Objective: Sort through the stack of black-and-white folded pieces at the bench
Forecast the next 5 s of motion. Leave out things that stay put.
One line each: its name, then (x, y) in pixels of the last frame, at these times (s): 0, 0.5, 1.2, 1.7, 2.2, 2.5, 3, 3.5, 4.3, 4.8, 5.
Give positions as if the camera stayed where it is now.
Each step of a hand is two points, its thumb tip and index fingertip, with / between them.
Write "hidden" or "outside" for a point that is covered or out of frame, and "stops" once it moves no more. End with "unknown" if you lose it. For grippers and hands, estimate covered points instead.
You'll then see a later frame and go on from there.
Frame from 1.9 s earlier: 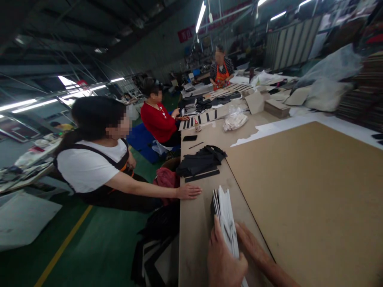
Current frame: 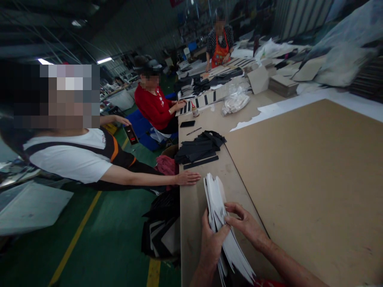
right hand: (227, 217)/(225, 207) (227, 217)/(225, 207) (229, 215)/(227, 207) (232, 217)/(225, 215) (225, 217)/(224, 214) (226, 217)/(224, 215) (231, 216)/(226, 207) (224, 221)/(224, 221) stops

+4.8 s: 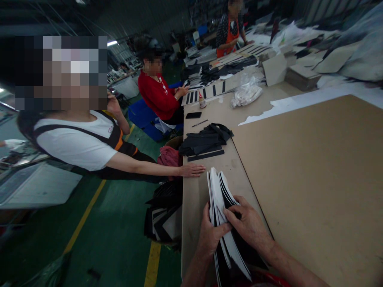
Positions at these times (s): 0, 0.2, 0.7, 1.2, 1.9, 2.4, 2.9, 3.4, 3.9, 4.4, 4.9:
right hand: (226, 209)/(227, 217) (227, 209)/(226, 216) (237, 212)/(227, 204) (229, 215)/(230, 216) (229, 217)/(228, 215) (233, 218)/(227, 219) (228, 216)/(228, 221) (231, 216)/(228, 218) (226, 214)/(224, 216) (226, 213)/(225, 217) (228, 213)/(227, 219)

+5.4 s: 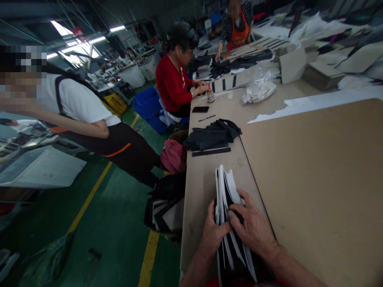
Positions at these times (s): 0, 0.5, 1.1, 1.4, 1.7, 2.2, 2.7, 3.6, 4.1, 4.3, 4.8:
left hand: (233, 223)/(219, 199) (233, 222)/(218, 200) (230, 221)/(219, 200) (228, 221)/(218, 200) (227, 222)/(218, 200) (228, 221)/(218, 199) (228, 221)/(219, 199) (227, 220)/(219, 199) stops
right hand: (233, 212)/(230, 213) (230, 209)/(230, 215) (237, 210)/(228, 201) (234, 207)/(228, 206) (228, 205)/(228, 207) (230, 205)/(229, 204) (230, 204)/(228, 204) (235, 204)/(227, 193) (230, 207)/(227, 209) (225, 206)/(228, 211) (225, 207)/(226, 211)

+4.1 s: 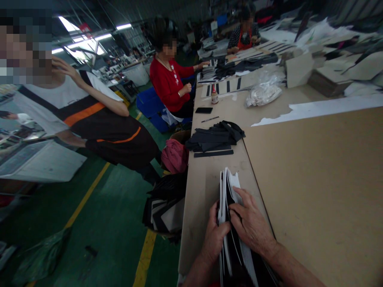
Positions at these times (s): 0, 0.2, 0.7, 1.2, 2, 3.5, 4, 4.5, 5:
left hand: (230, 223)/(222, 202) (231, 223)/(222, 202) (231, 221)/(221, 202) (235, 225)/(220, 203) (236, 229)/(220, 201) (229, 233)/(219, 206) (229, 231)/(217, 205) (231, 230)/(217, 204) (231, 233)/(216, 205)
right hand: (233, 211)/(230, 213) (228, 210)/(231, 215) (228, 210)/(229, 214) (232, 211)/(232, 216) (230, 212)/(227, 214) (226, 213)/(225, 218) (221, 214)/(224, 217) (221, 214)/(224, 216) (226, 214)/(222, 205)

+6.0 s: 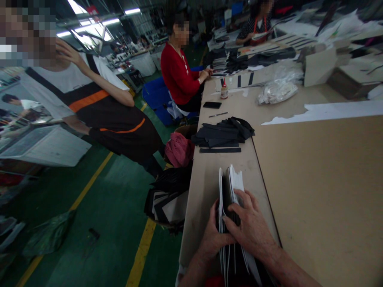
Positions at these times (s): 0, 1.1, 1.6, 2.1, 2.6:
right hand: (229, 216)/(229, 214) (229, 214)/(227, 208) (234, 219)/(225, 210) (226, 209)/(226, 212) (226, 209)/(224, 211)

